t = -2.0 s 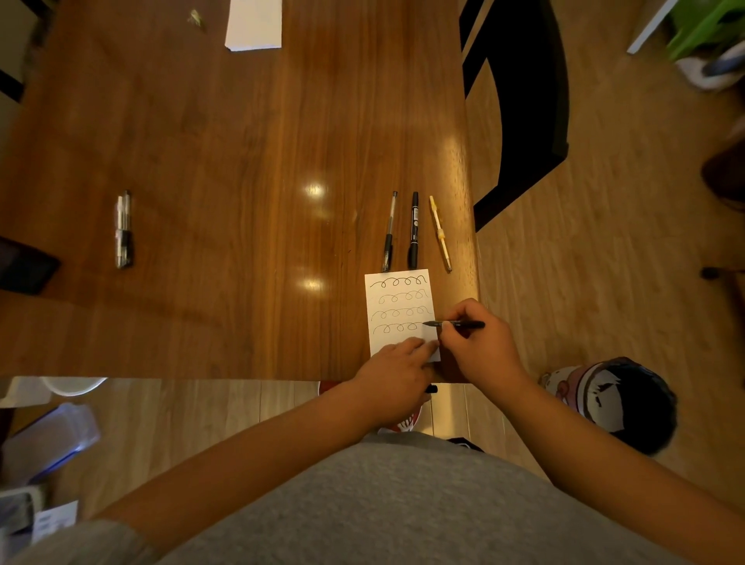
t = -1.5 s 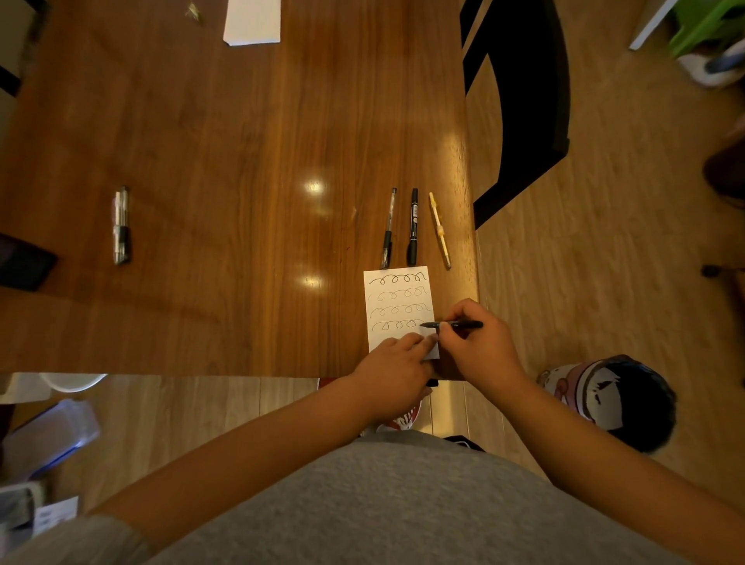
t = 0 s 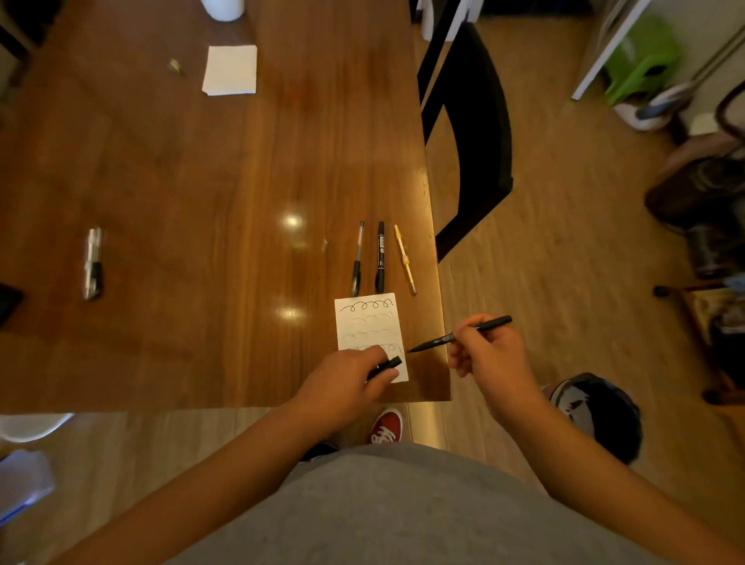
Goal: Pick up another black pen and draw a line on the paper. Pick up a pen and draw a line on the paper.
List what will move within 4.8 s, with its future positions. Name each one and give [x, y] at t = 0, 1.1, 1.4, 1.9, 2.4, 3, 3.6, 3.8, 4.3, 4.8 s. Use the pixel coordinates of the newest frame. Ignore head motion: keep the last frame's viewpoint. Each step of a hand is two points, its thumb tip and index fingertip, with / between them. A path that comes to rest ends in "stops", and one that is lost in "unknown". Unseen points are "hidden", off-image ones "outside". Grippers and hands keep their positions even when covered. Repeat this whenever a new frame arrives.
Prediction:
slim black pen: [461, 334] [407, 302] [362, 274] [339, 257] stops
left hand: [396, 372]/[391, 365] [376, 330]/[379, 349] [340, 307]/[350, 321] [314, 332]/[295, 290] [314, 328]/[295, 300] [287, 321]/[280, 317] [77, 349]/[84, 349] [58, 357]/[69, 328] [53, 361]/[57, 314] [48, 361]/[54, 315]
right hand: [457, 326]/[449, 334] [397, 295]/[389, 305] [347, 281]/[348, 298] [327, 254]/[343, 266] [335, 257]/[352, 270] [310, 278]/[321, 289] [158, 327]/[169, 335] [111, 303]/[119, 313] [89, 257]/[93, 260] [87, 265]/[98, 269]

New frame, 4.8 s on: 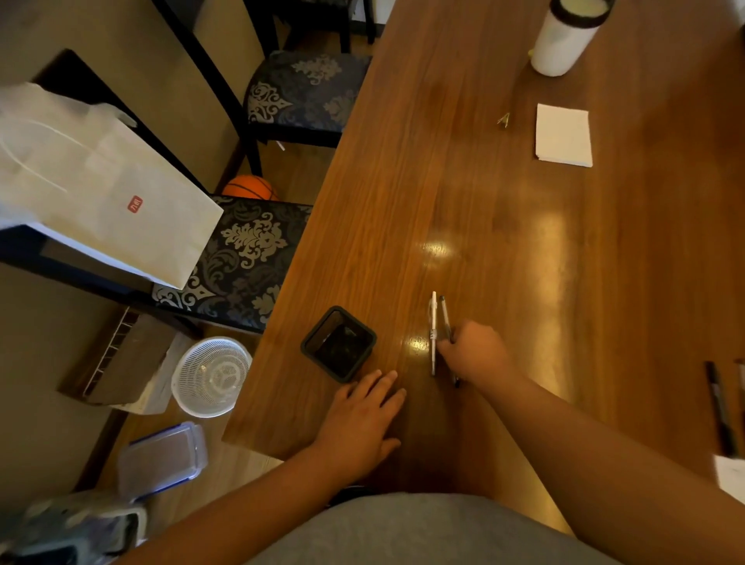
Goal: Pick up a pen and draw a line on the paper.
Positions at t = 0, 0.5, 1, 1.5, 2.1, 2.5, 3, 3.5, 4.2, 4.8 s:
clear pen with black grip: [449, 340] [560, 441] [725, 501] outside outside outside outside outside stops
left hand: [398, 436]/[404, 383] [509, 429]/[497, 414] [695, 511]/[673, 487] outside outside outside outside outside outside outside
right hand: [442, 338]/[453, 347] [545, 432]/[550, 444] [715, 488]/[713, 502] outside outside outside outside outside outside outside

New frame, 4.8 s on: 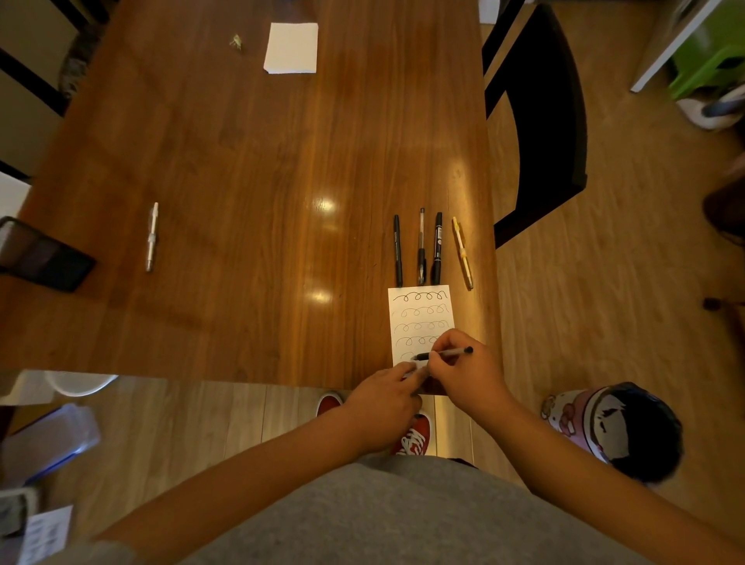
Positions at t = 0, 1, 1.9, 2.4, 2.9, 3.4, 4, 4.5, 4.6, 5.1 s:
clear pen with black grip: [442, 354] [458, 354] [471, 349] [467, 354] [483, 350] [480, 354] [491, 352] [505, 354] [516, 354] [559, 358]
left hand: [422, 415]/[417, 403] [427, 410]/[422, 400] [436, 409]/[431, 397] [440, 408]/[436, 394] [446, 410]/[441, 394] [446, 409]/[442, 393] [447, 411]/[437, 400] [448, 408]/[440, 396] [453, 405]/[445, 390] [467, 380]/[458, 378]
right hand: [429, 356]/[429, 352] [444, 355]/[446, 353] [456, 349]/[458, 349] [449, 352]/[452, 351] [465, 350]/[468, 350] [460, 352]/[464, 354] [473, 351]/[474, 352] [484, 353]/[486, 354] [494, 351]/[494, 352] [530, 346]/[523, 352]

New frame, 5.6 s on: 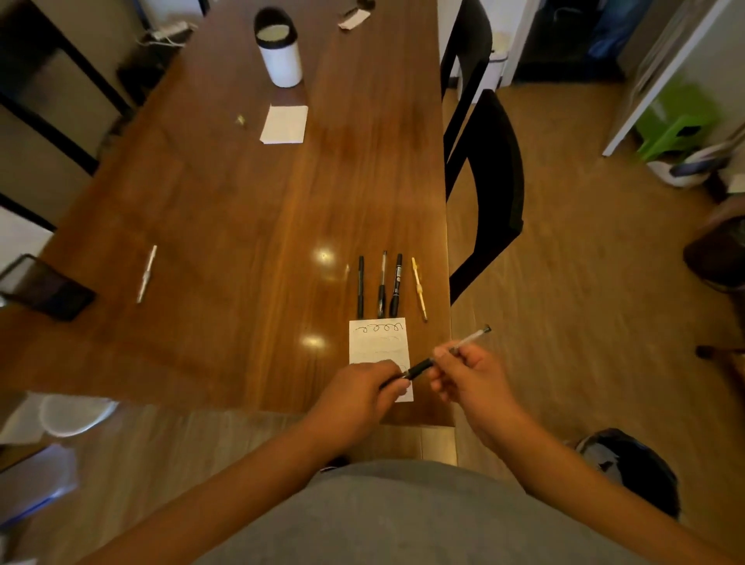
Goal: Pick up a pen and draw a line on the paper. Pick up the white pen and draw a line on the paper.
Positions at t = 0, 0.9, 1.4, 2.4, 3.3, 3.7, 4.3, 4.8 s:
clear pen with black grip: [443, 354] [435, 284] [429, 285] stops
white pen: [147, 274] [147, 274] [147, 274] [147, 274] [147, 274] [154, 274] [197, 327] [356, 384]
left hand: [406, 380]/[408, 388] [330, 321]/[328, 304] [331, 318]/[329, 306] [247, 389]/[245, 397] [107, 359]/[115, 328] [103, 364]/[114, 329] [139, 359]/[151, 351] [267, 401]/[277, 383]
right hand: [437, 349]/[427, 357] [425, 278]/[431, 283] [425, 278]/[431, 281] [329, 366]/[332, 371] [135, 282]/[148, 289] [136, 252]/[163, 251] [197, 304]/[191, 311] [368, 335]/[349, 362]

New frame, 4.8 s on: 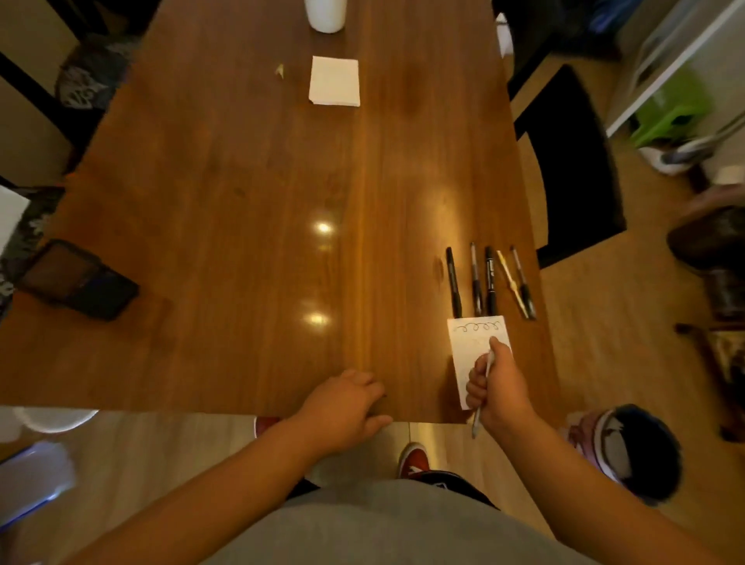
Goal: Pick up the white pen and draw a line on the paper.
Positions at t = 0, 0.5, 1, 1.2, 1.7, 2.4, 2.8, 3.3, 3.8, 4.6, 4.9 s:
white pen: [483, 393] [544, 383] [522, 400] [508, 402] [499, 399] [504, 403] [515, 396] [522, 405] [526, 400] [533, 408] [538, 400]
left hand: [391, 415]/[385, 390] [466, 450]/[457, 403] [469, 450]/[462, 402] [468, 449]/[463, 401] [463, 449]/[465, 402] [468, 447]/[472, 402] [476, 443]/[477, 400] [479, 445]/[482, 402] [482, 446]/[485, 401] [488, 442]/[495, 399] [490, 441]/[496, 399]
right hand: [490, 340]/[478, 370] [548, 329]/[529, 360] [512, 386]/[505, 397] [493, 400]/[499, 403] [487, 397]/[490, 398] [493, 401]/[496, 403] [504, 395]/[509, 395] [509, 403]/[513, 404] [513, 398]/[517, 398] [519, 403]/[525, 408] [526, 398]/[530, 400]

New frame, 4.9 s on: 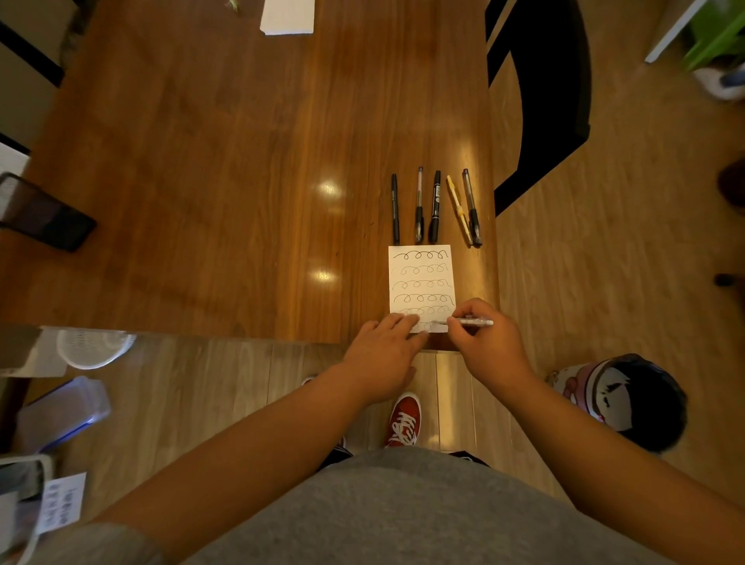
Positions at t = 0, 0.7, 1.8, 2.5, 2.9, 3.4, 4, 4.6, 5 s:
slim black pen: [395, 209] [395, 209] [395, 209] [395, 209] [395, 209] [395, 209] [395, 209] [401, 232] [405, 231]
white pen: [462, 322] [469, 329] [487, 320] [531, 310] [458, 249] [371, 187] [358, 208] [367, 184] [367, 184]
left hand: [416, 363]/[427, 325] [425, 360]/[437, 324] [437, 352]/[442, 324] [437, 351]/[443, 323] [384, 291]/[384, 262] [341, 239]/[340, 214] [334, 238]/[337, 217] [406, 192]/[386, 205] [400, 200]/[391, 206]
right hand: [449, 319]/[450, 320] [454, 326]/[457, 329] [471, 317]/[471, 319] [521, 286]/[510, 296] [461, 214]/[444, 249] [368, 179]/[365, 186] [351, 192]/[359, 201] [437, 201]/[442, 207] [434, 200]/[441, 208]

